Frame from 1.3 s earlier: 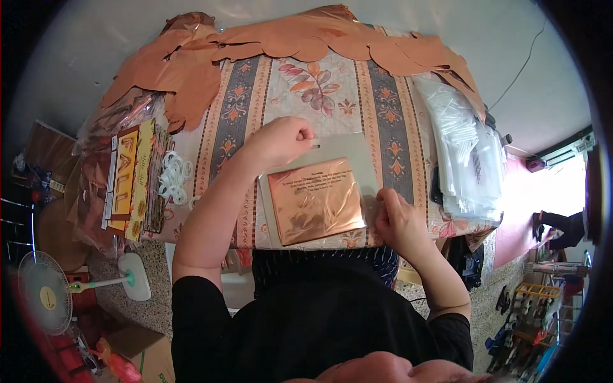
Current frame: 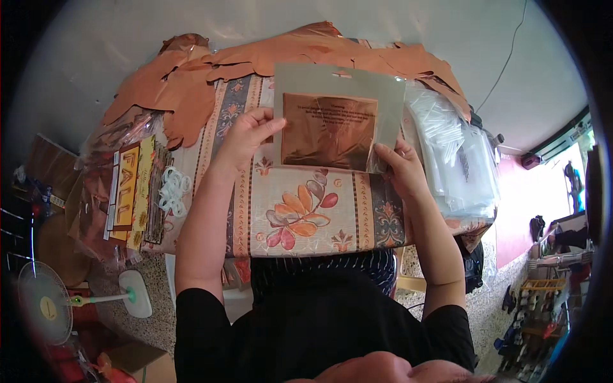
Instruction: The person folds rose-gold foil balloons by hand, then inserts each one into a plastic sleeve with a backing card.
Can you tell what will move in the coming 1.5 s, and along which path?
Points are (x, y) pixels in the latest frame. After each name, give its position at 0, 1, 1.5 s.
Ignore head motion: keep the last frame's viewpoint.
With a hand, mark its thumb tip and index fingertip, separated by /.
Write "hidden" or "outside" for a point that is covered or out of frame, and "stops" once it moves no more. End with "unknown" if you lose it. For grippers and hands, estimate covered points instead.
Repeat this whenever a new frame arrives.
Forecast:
plastic sleeve with folded rose-gold foil balloon and backing card: (333, 123) (308, 163) (280, 199)
left hand: (279, 118)/(282, 117) (251, 212)/(246, 196) (224, 257)/(227, 251)
right hand: (378, 146)/(372, 141) (369, 188)/(360, 182) (362, 209)/(356, 202)

